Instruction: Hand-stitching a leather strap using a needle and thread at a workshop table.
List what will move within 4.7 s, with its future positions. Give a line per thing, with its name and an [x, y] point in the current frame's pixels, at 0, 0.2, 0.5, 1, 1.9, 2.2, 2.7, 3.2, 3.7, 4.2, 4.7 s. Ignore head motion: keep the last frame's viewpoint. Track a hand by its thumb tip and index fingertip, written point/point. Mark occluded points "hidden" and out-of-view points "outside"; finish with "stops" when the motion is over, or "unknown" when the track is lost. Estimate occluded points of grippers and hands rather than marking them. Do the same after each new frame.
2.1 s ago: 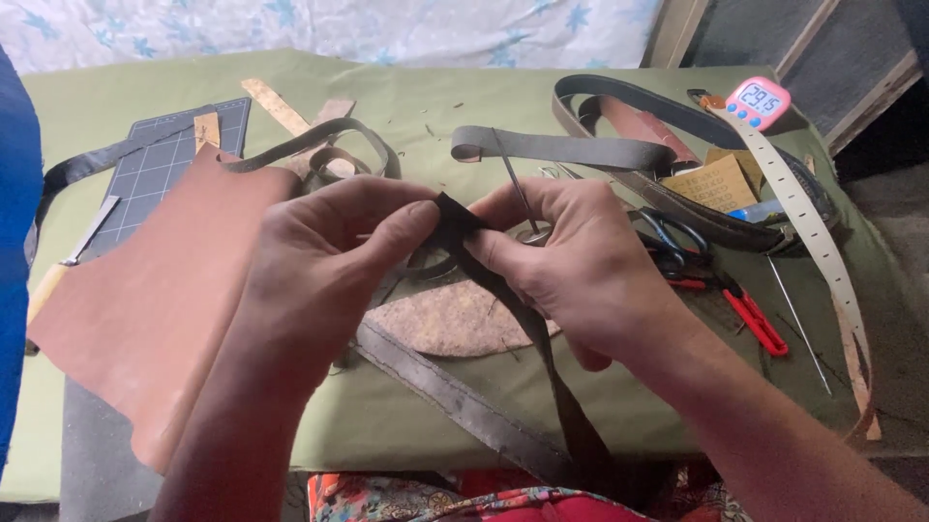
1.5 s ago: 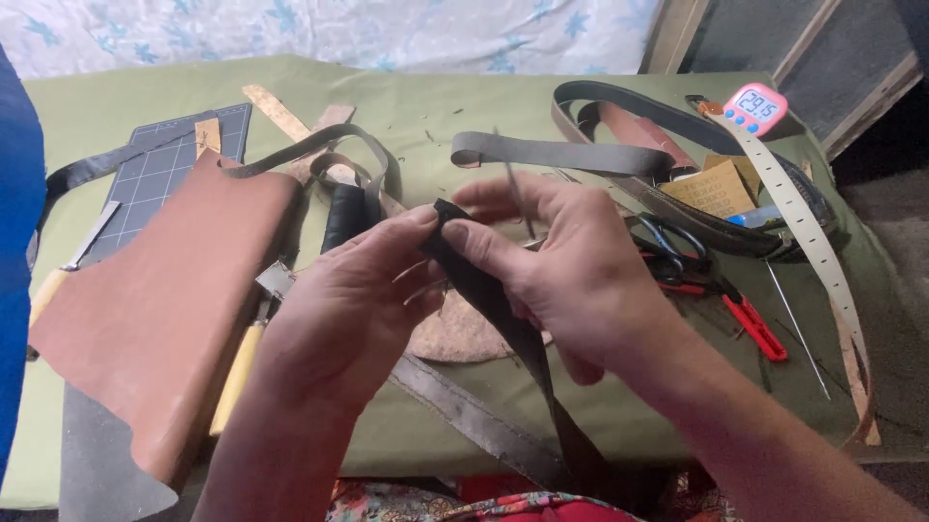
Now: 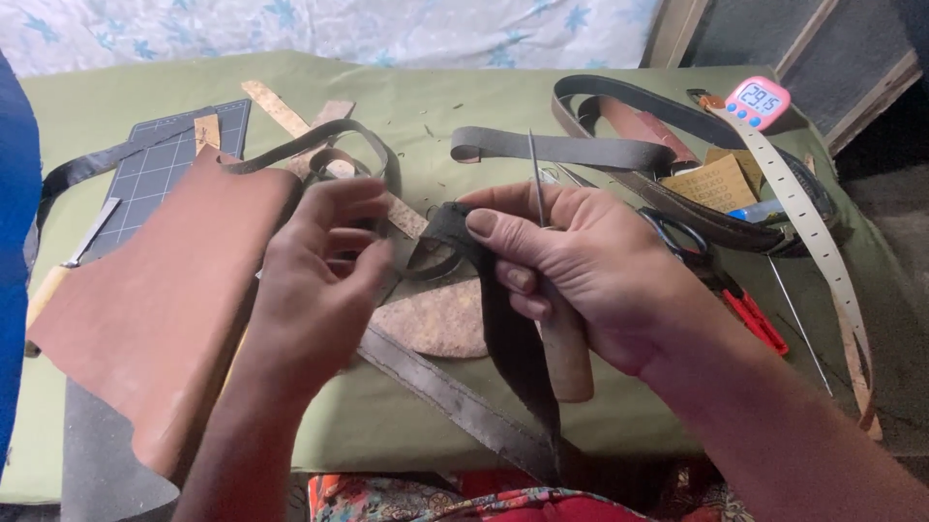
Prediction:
dark stitched leather strap: [514, 341] [510, 345] [506, 335] [506, 340] [508, 322] [508, 323] [507, 320] [545, 375] [555, 419] [523, 325] [571, 300]
wooden-handled stitching awl: [559, 312] [555, 319] [557, 318] [554, 318] [560, 303] [558, 304] [563, 298] [570, 285] [553, 310] [585, 290] [622, 263]
black sewing thread: hidden hidden hidden hidden hidden [469, 206] [480, 206] hidden hidden hidden [384, 234]
left hand: [387, 245]/[394, 198] [446, 227]/[461, 195] [435, 220]/[444, 223] [427, 237]/[465, 215] [432, 224]/[442, 215] [423, 222]/[439, 225] [400, 215]/[412, 228] [494, 282]/[467, 213] [520, 295]/[531, 291] [425, 169]/[422, 166] [448, 195]/[437, 195]
right hand: [474, 226]/[462, 215] [465, 234]/[460, 222] [469, 231]/[461, 214] [470, 227]/[452, 228] [479, 196]/[486, 218] [495, 173]/[499, 217] [498, 179]/[501, 212] [523, 175]/[509, 207] [499, 191]/[490, 237] [495, 182]/[493, 242] [520, 173]/[530, 192]

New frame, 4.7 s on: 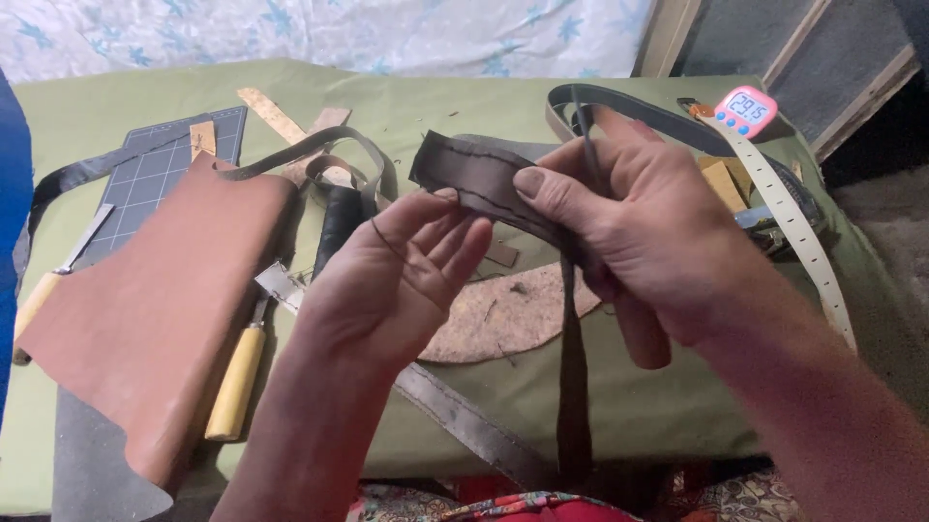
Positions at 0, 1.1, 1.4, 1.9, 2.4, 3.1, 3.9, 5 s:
dark stitched leather strap: [570, 304] [604, 286] [601, 288] [511, 319] [538, 331] [532, 326] [539, 326] [532, 329]
wooden-handled stitching awl: [621, 268] [664, 257] [653, 266] [587, 297] [585, 275] [582, 275] [586, 289] [589, 325]
black sewing thread: [386, 239] [425, 259] [436, 229] [450, 199] [467, 208] [468, 234] [451, 216] [469, 284]
left hand: [449, 201]/[439, 202] [421, 203]/[436, 212] [428, 215]/[445, 230] [446, 213]/[445, 227] [456, 219]/[460, 227] [461, 238]/[467, 229] [413, 214]/[409, 223] [464, 220]/[452, 268]
right hand: [521, 180]/[530, 198] [558, 161]/[569, 188] [559, 171]/[572, 179] [476, 238]/[464, 193] [476, 220]/[493, 224] [468, 236]/[485, 223] [485, 214]/[494, 243] [503, 214]/[504, 229]

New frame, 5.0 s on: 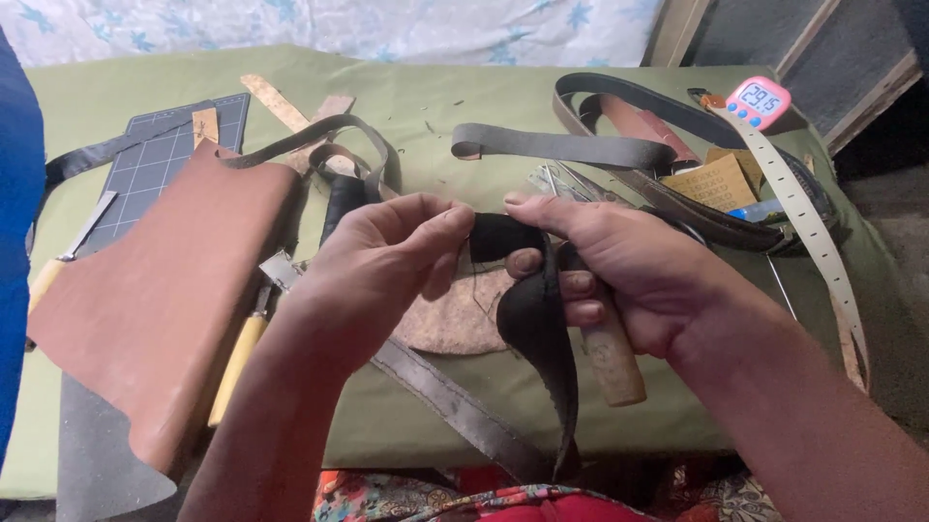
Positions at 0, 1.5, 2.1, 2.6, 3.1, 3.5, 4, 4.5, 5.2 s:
dark stitched leather strap: [537, 322] [505, 310] [513, 319] [501, 306] [510, 317] [505, 308] [508, 312] [510, 307] [505, 302]
wooden-handled stitching awl: [595, 319] [558, 302] [559, 311] [558, 316] [580, 321] [592, 308] [564, 297] [563, 297] [583, 310]
black sewing thread: [473, 276] hidden hidden hidden [489, 238] [482, 233] [475, 227] [472, 190] hidden
left hand: [469, 210]/[457, 259] [447, 213]/[456, 224] [439, 220]/[449, 227] [458, 225]/[464, 233] [458, 234]/[467, 239] [452, 211]/[450, 226] [458, 218]/[459, 229] [468, 209]/[459, 228] [435, 188]/[433, 191]
right hand: [509, 204]/[510, 220] [457, 203]/[477, 236] [472, 196]/[491, 247] [476, 229]/[482, 241] [500, 240]/[513, 262] [508, 248]/[523, 276] [507, 204]/[504, 218] [514, 188]/[511, 197] [498, 208]/[497, 173]

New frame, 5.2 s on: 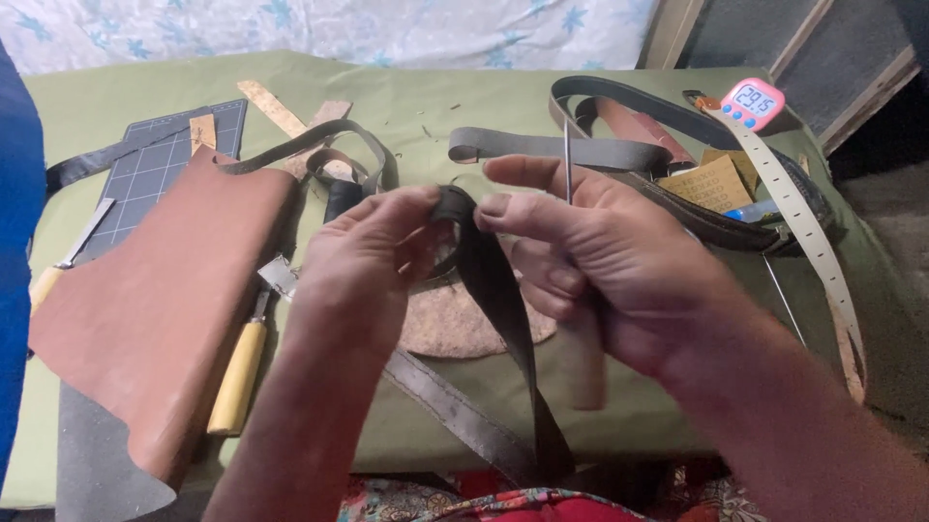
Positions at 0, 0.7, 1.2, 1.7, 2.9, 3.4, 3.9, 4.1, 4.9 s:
dark stitched leather strap: [502, 304] [508, 332] [511, 343] [528, 390] [543, 413] [527, 397] [528, 412] [527, 413] [538, 431]
wooden-handled stitching awl: [579, 312] [620, 305] [577, 318] [536, 340] [540, 349] [523, 315] [517, 325] [517, 326] [518, 313]
left hand: [431, 192]/[430, 195] [423, 182]/[437, 185] [428, 186]/[440, 189] [435, 197]/[439, 190] [451, 227]/[445, 221] [442, 219]/[438, 207] [435, 222]/[437, 221] [436, 223]/[435, 222] [417, 233]/[433, 246]
right hand: [493, 212]/[492, 177] [483, 201]/[447, 153] [464, 230]/[428, 209] [450, 231]/[440, 204] [447, 231]/[450, 200] [451, 258]/[457, 188] [446, 261]/[437, 217] [444, 266]/[433, 217] [455, 284]/[439, 208]

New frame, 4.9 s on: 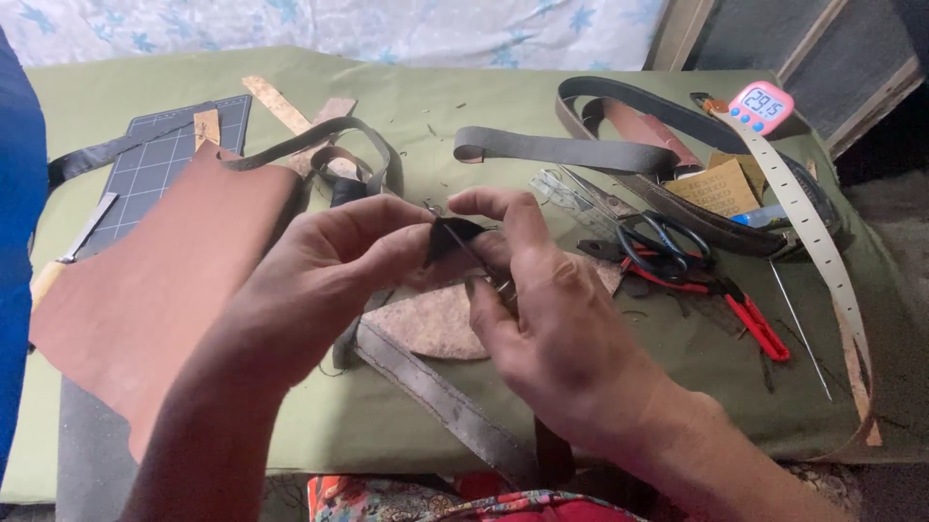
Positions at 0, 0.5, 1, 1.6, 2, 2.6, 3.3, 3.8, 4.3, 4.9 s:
dark stitched leather strap: [549, 438] [538, 430] [534, 427] [527, 419] [527, 419] [529, 421] [527, 422] [531, 431] [527, 436] [522, 436]
wooden-handled stitching awl: [530, 319] [525, 316] [524, 317] [520, 326] [521, 327] [522, 328] [520, 327] [518, 334] [516, 351] [517, 366]
left hand: [428, 235]/[444, 249] [415, 200]/[433, 234] [430, 179]/[426, 209] [420, 198]/[415, 226] [422, 208]/[426, 224] [454, 241]/[435, 218] [439, 225]/[434, 217] [436, 211]/[428, 207] [427, 199]/[416, 209] [440, 221]/[429, 220]
right hand: [467, 288]/[451, 211] [469, 264]/[448, 220] [475, 270]/[451, 222] [480, 278]/[441, 224] [483, 275]/[446, 224] [477, 263]/[449, 225] [476, 261]/[471, 223] [473, 265]/[453, 214] [474, 267]/[450, 200] [470, 281]/[450, 226]

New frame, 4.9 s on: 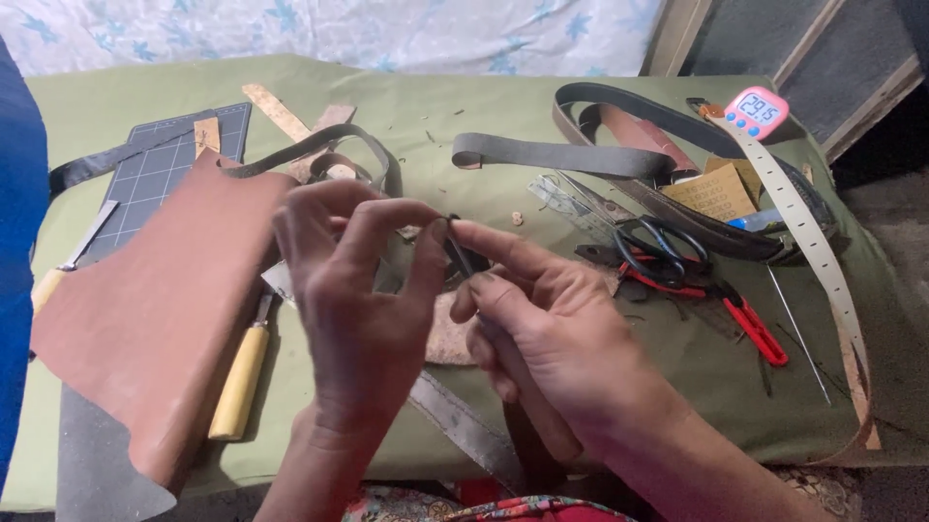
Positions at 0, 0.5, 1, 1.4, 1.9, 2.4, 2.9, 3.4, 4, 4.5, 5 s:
dark stitched leather strap: [523, 435] [526, 444] [532, 442] [535, 459] [471, 306] [466, 326] [476, 322] [486, 325] [470, 337] [475, 330] [475, 324]
wooden-handled stitching awl: [517, 365] [533, 371] [526, 385] [532, 399] [522, 409] [539, 403] [543, 402] [530, 419] [518, 406] [526, 393] [522, 389]
left hand: [439, 223]/[429, 221] [433, 248]/[438, 258] [436, 262]/[442, 273] [455, 274]/[457, 282] [453, 278]/[454, 298] [456, 285]/[457, 306] [460, 305]/[469, 300] [470, 299]/[473, 308] [456, 302]/[467, 315] [463, 293]/[465, 298] [462, 291]/[467, 295]
right hand: [470, 281]/[450, 228] [478, 299]/[460, 272] [475, 323]/[448, 274] [483, 328]/[464, 282] [475, 340]/[460, 296] [493, 319]/[506, 330] [495, 334]/[501, 330] [489, 349]/[474, 297] [492, 352]/[469, 300] [494, 345]/[459, 295] [488, 340]/[470, 282]

